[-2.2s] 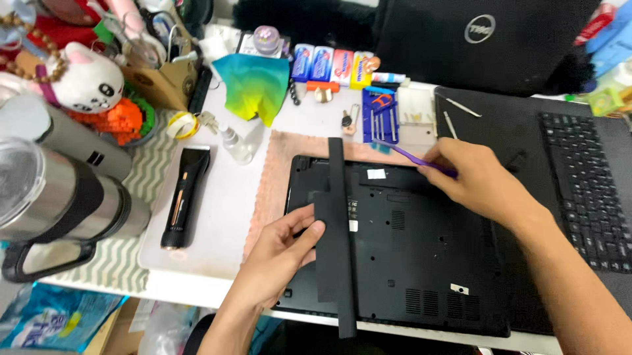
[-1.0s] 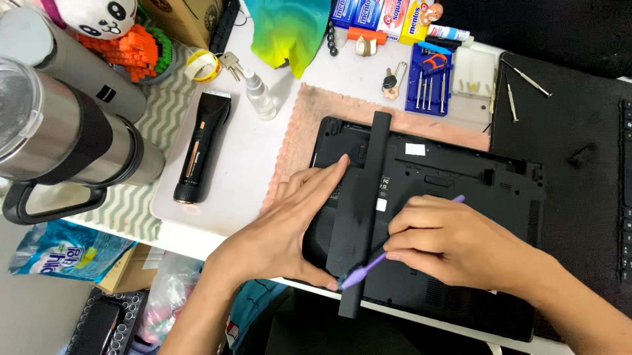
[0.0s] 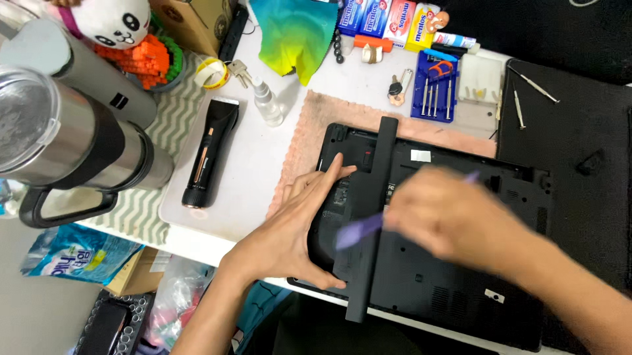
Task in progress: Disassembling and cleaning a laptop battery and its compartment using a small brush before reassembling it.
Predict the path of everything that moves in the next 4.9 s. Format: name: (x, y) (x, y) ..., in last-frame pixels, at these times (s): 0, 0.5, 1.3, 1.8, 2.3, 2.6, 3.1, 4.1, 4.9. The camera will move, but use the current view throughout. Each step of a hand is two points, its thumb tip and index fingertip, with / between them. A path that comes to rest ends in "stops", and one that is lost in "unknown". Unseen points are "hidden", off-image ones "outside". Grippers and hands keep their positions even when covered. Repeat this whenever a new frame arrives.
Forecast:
black laptop battery with blue label: (366, 215) (370, 219) (370, 218) (365, 219) (372, 236) (379, 224) (379, 225) (388, 214) (387, 214)
purple toothbrush: (381, 221) (381, 204) (375, 242) (368, 232) (373, 227) (386, 210) (386, 213) (421, 215) (421, 211)
left hand: (346, 291)/(338, 155) (346, 287)/(346, 151) (348, 287)/(363, 163) (348, 285)/(364, 170) (350, 285)/(383, 200) (351, 285)/(389, 197) (355, 287)/(392, 195) (356, 284)/(397, 196) (358, 283)/(397, 196)
right hand: (393, 216)/(389, 213) (391, 197)/(388, 193) (387, 224)/(385, 229) (375, 221)/(374, 224) (381, 221)/(381, 224) (393, 212)/(390, 221) (394, 218)/(390, 222) (427, 223)/(417, 225) (427, 217)/(419, 219)

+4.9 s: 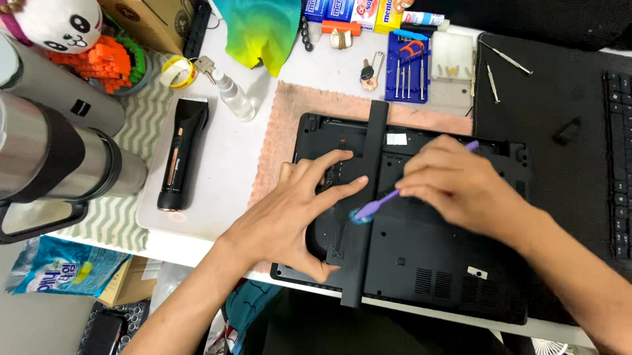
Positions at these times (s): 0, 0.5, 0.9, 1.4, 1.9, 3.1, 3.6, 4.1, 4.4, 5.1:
black laptop battery with blue label: (360, 200) (348, 211) (287, 205) (266, 196) (293, 199) (298, 204) (291, 218) (290, 211) (303, 213) (321, 200)
purple toothbrush: (395, 194) (416, 204) (441, 150) (375, 184) (417, 156) (404, 147) (359, 222) (360, 182) (375, 174) (335, 240)
left hand: (338, 272)/(368, 181) (336, 277)/(356, 188) (211, 265)/(305, 140) (186, 282)/(277, 129) (207, 274)/(282, 136) (279, 167)/(290, 131) (242, 277)/(284, 125) (233, 280)/(276, 124) (269, 281)/(296, 126) (304, 277)/(310, 128)
right hand: (401, 200)/(395, 203) (426, 203)/(420, 201) (450, 155)/(451, 152) (391, 184)/(389, 179) (440, 152)/(434, 152) (412, 156)/(410, 155) (374, 218)/(369, 211) (369, 188)/(368, 187) (381, 189)/(379, 180) (350, 229)/(342, 221)

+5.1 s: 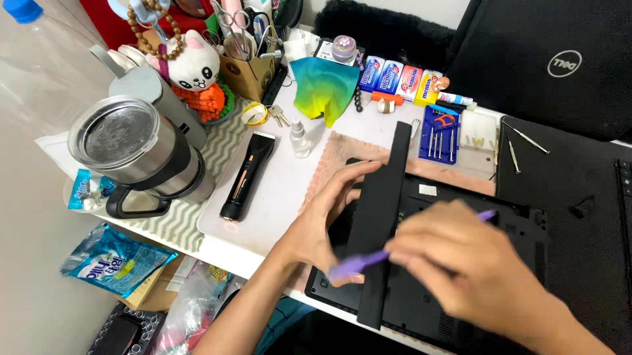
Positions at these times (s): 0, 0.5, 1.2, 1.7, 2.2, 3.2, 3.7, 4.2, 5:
black laptop battery with blue label: (379, 222) (367, 208) (366, 202) (365, 205) (380, 218) (369, 233) (384, 236) (381, 235) (370, 234)
purple toothbrush: (386, 255) (415, 227) (395, 269) (420, 217) (412, 217) (460, 224) (446, 174) (455, 145) (432, 177)
left hand: (361, 279)/(375, 168) (348, 255)/(367, 158) (349, 253)/(366, 152) (339, 256)/(369, 151) (358, 282)/(378, 168) (357, 193)/(403, 184) (372, 212)/(410, 243) (370, 218)/(401, 248) (363, 213)/(409, 239)
right hand: (399, 248)/(393, 241) (419, 237)/(416, 233) (405, 264)/(399, 258) (421, 226)/(419, 225) (421, 227)/(417, 224) (469, 233)/(458, 224) (459, 172)/(455, 170) (459, 151)/(458, 148) (435, 184)/(432, 176)

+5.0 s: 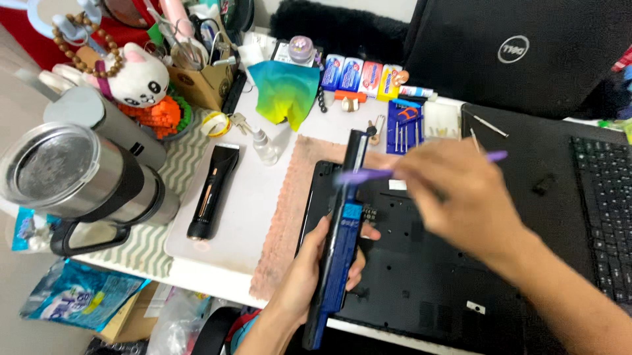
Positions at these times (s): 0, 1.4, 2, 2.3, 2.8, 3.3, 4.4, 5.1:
black laptop battery with blue label: (338, 237) (345, 207) (339, 203) (342, 201) (341, 203) (342, 217) (338, 217) (347, 225)
purple toothbrush: (392, 173) (350, 257) (352, 251) (358, 240) (364, 246) (394, 179) (362, 257) (367, 241)
left hand: (328, 216)/(377, 237) (307, 178)/(358, 188) (324, 171)/(383, 183) (328, 172)/(388, 173) (329, 176)/(384, 184) (331, 192)/(376, 203) (327, 194)/(368, 206) (337, 201)/(386, 216)
right hand: (396, 180)/(392, 172) (361, 246)/(355, 249) (364, 246)/(358, 246) (372, 232)/(366, 229) (382, 226)/(375, 233) (398, 186)/(395, 187) (380, 236)/(371, 240) (383, 208)/(377, 224)

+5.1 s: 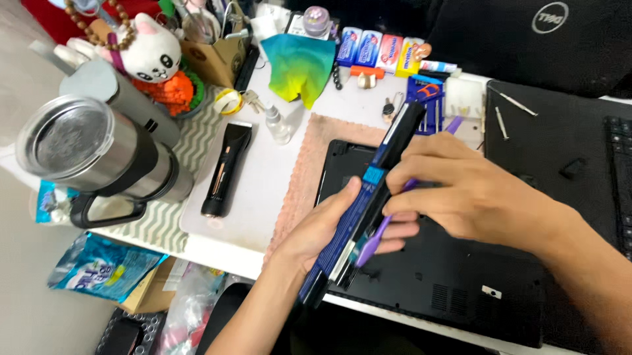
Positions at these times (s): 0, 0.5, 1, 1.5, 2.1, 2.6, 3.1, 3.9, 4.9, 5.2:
black laptop battery with blue label: (363, 205) (363, 196) (365, 166) (363, 167) (354, 219) (344, 241) (344, 240) (354, 232) (479, 222) (434, 166)
purple toothbrush: (386, 220) (444, 131) (421, 231) (414, 270) (416, 188) (404, 178) (408, 169) (569, 201) (595, 274) (595, 274)
left hand: (354, 180)/(405, 197) (354, 166)/(402, 182) (345, 130)/(382, 136) (343, 136)/(383, 141) (338, 193)/(372, 244) (336, 216)/(352, 272) (338, 222)/(344, 264) (319, 219)/(368, 262) (508, 256)/(452, 151) (391, 194)/(355, 122)
right hand: (405, 186)/(397, 203) (455, 120)/(449, 125) (434, 236)/(423, 234) (428, 272)/(414, 265) (434, 188)/(430, 182) (424, 174)/(409, 171) (424, 163)/(415, 153) (584, 208)/(583, 196) (479, 262)/(492, 205) (471, 204)/(470, 168)

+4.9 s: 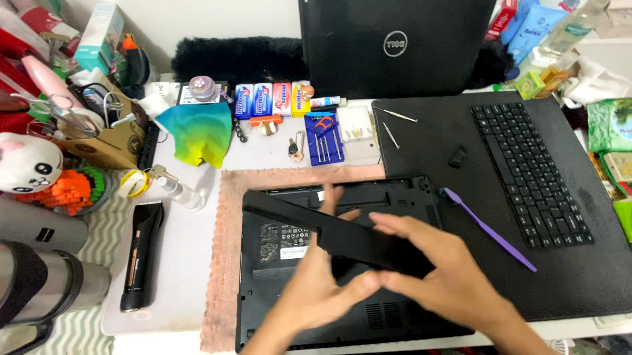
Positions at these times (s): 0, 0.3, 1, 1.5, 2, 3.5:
black laptop battery with blue label: (357, 242) (321, 197) (308, 182) (309, 179) (307, 181) (323, 179)
left hand: (369, 273)/(320, 185) (286, 236)/(237, 178) (263, 179)/(269, 172) (263, 179)/(269, 171) (265, 185)/(268, 172) (259, 175)/(275, 173)
right hand: (375, 276)/(371, 220) (365, 220)/(356, 188) (338, 193)/(329, 173) (346, 193)/(337, 173) (348, 192)/(340, 174) (395, 165)/(385, 156)

